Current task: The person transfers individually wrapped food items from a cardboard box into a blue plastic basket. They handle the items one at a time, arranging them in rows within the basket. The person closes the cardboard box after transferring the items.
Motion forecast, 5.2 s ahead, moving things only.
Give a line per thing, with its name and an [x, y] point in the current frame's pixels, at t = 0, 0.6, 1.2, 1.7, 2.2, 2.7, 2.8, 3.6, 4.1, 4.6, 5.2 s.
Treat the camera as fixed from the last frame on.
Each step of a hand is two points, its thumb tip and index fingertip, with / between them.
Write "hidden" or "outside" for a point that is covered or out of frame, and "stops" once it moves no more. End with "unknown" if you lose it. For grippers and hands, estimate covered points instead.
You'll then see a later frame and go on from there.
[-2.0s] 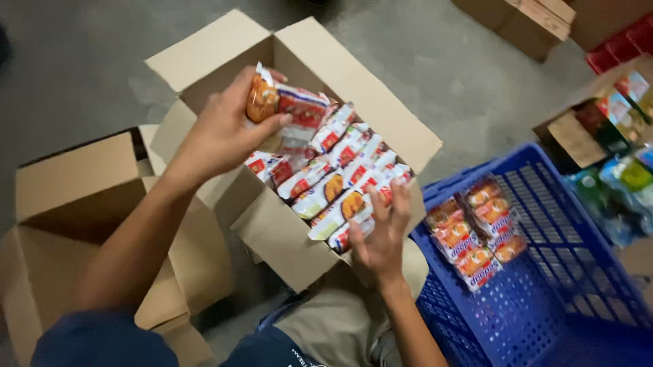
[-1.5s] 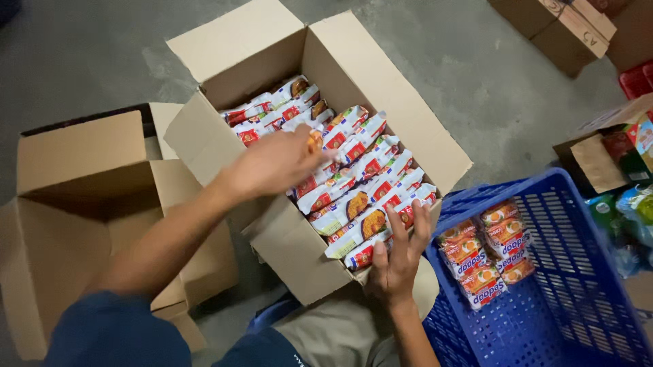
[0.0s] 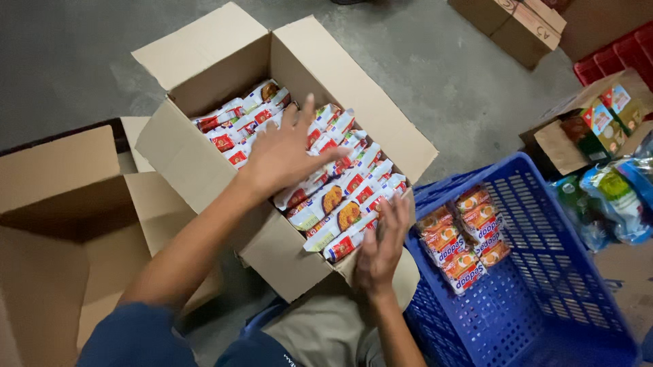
open cardboard box of noodle packets: [291, 153] [287, 150] [287, 169] [274, 167] [261, 157] stops
white and orange noodle packet: hidden [335, 132] [335, 132] [335, 132] [335, 132] [323, 134] [323, 131] [316, 135] [316, 135] [316, 135] hidden
left hand: [351, 149]/[308, 99] [262, 161]/[220, 153] [225, 90]/[242, 97] [336, 95]/[304, 109] [337, 188]/[330, 156] [332, 175]/[318, 173] [313, 159]/[311, 152] [291, 156]/[297, 116] [306, 137]/[294, 133] [320, 152]/[311, 143] [425, 202]/[428, 182]
right hand: [370, 234]/[381, 199] [403, 157]/[382, 163] [344, 239]/[339, 215] [201, 325]/[235, 250] [303, 236]/[294, 226] [330, 143]/[355, 138] [326, 141]/[351, 138] [284, 145]/[302, 169] [291, 151]/[309, 161] [293, 173]/[315, 175] [437, 287]/[447, 267]

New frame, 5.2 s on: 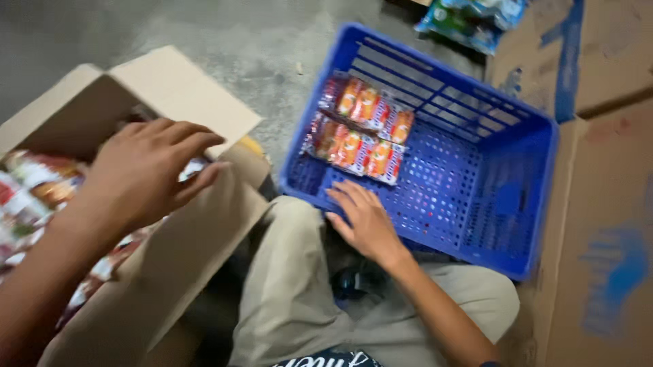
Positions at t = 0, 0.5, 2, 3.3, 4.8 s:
white and orange noodle packet: [350, 98] [360, 102] [346, 159] [80, 168] hidden
left hand: [221, 170]/[218, 144] [374, 122]/[367, 110] [343, 182]/[314, 127] [77, 157]/[58, 144] [207, 185]/[202, 158]
right hand: [329, 216]/[329, 191] [367, 208]/[373, 200] [340, 187]/[354, 173] [234, 237]/[226, 219] [365, 171]/[364, 162]

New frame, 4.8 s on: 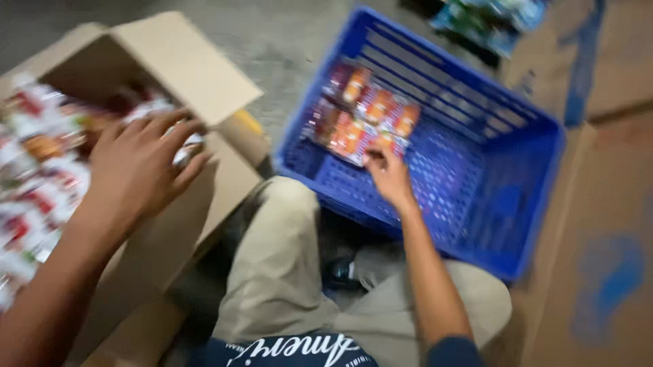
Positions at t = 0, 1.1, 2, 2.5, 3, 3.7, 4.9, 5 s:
white and orange noodle packet: [385, 150] [381, 157] [272, 160] [114, 163] [106, 178] [100, 185] stops
left hand: [203, 154]/[200, 127] [207, 161]/[199, 138] [298, 210]/[256, 153] [149, 181]/[108, 143] [143, 183]/[117, 176] [120, 130]/[107, 134] [213, 150]/[195, 124] [229, 173]/[196, 132]
right hand: [366, 159]/[366, 150] [375, 160]/[381, 158] [306, 153]/[288, 149] [289, 163]/[238, 158] [304, 169]/[254, 169] [306, 176]/[262, 173] [344, 181]/[340, 167] [356, 169]/[353, 158]

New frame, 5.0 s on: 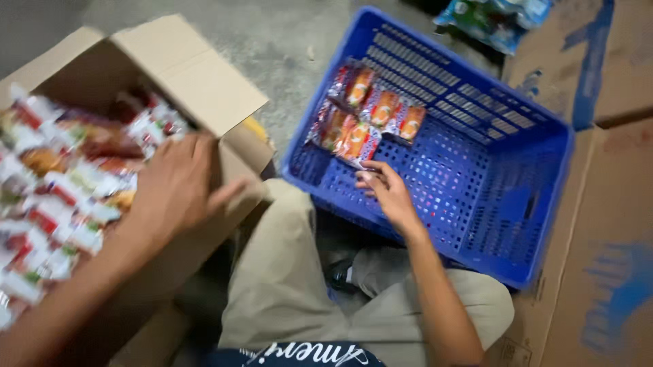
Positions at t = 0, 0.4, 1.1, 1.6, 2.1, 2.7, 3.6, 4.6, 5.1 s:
white and orange noodle packet: [358, 86] [358, 86] [359, 86] [363, 86] [268, 197] [83, 160] [86, 125] [105, 134] [114, 138]
left hand: [243, 184]/[209, 142] [213, 156]/[208, 150] [233, 178]/[206, 157] [238, 174]/[210, 143] [264, 264]/[236, 172] [129, 191]/[104, 127] [120, 139]/[109, 121] [173, 139]/[171, 136] [238, 164]/[223, 178]
right hand: [367, 175]/[364, 164] [365, 130]/[365, 132] [344, 93]/[357, 98] [388, 92]/[388, 91] [292, 169]/[286, 146] [273, 188]/[262, 173] [278, 186]/[270, 171] [336, 153]/[330, 145] [372, 151]/[375, 164]

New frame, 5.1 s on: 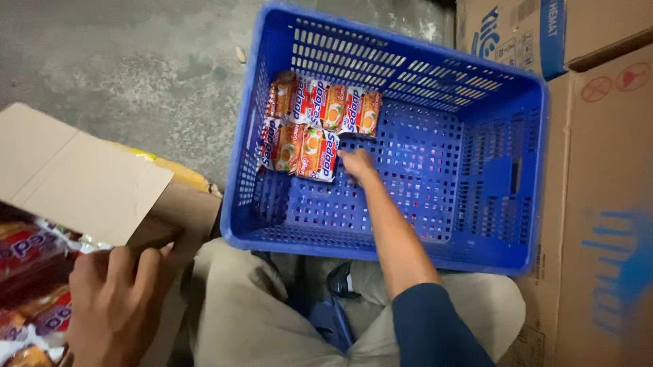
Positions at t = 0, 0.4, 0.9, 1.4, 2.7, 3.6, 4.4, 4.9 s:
white and orange noodle packet: [317, 154] [316, 152] [323, 147] [263, 254] outside [55, 307] hidden hidden
left hand: [167, 248]/[153, 271] [163, 240]/[143, 278] [165, 254]/[154, 256] [206, 350]/[151, 267] [35, 340]/[5, 309] [67, 278]/[8, 252] [86, 234]/[36, 221] [167, 244]/[144, 207]
right hand: [337, 151]/[343, 164] [304, 149]/[338, 151] [319, 154]/[336, 138] [275, 239]/[260, 201] [245, 274]/[218, 259] [225, 285]/[222, 276] [289, 251]/[278, 245] [370, 128]/[390, 125]

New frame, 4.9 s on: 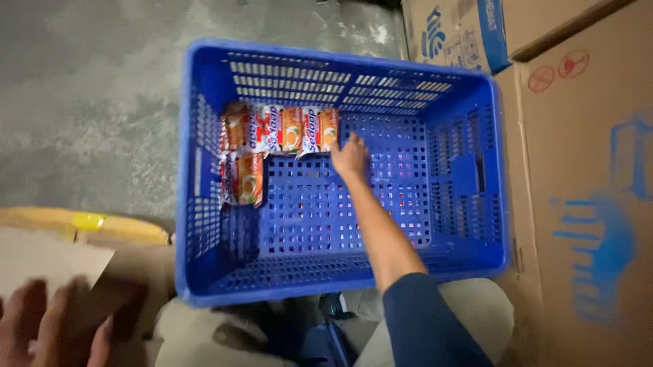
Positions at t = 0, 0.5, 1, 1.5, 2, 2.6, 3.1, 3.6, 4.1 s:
white and orange noodle packet: [319, 131] [319, 123] [307, 138] [121, 322] outside outside outside outside outside
left hand: [112, 321]/[76, 287] [97, 318]/[80, 289] [106, 316]/[51, 286] outside outside outside outside outside [127, 324]/[90, 290]
right hand: [333, 140]/[353, 133] [307, 129]/[337, 127] [306, 139]/[318, 138] [135, 295]/[157, 255] outside [161, 331]/[135, 329] [174, 326]/[148, 320] [174, 327]/[149, 322] [291, 210]/[288, 200]

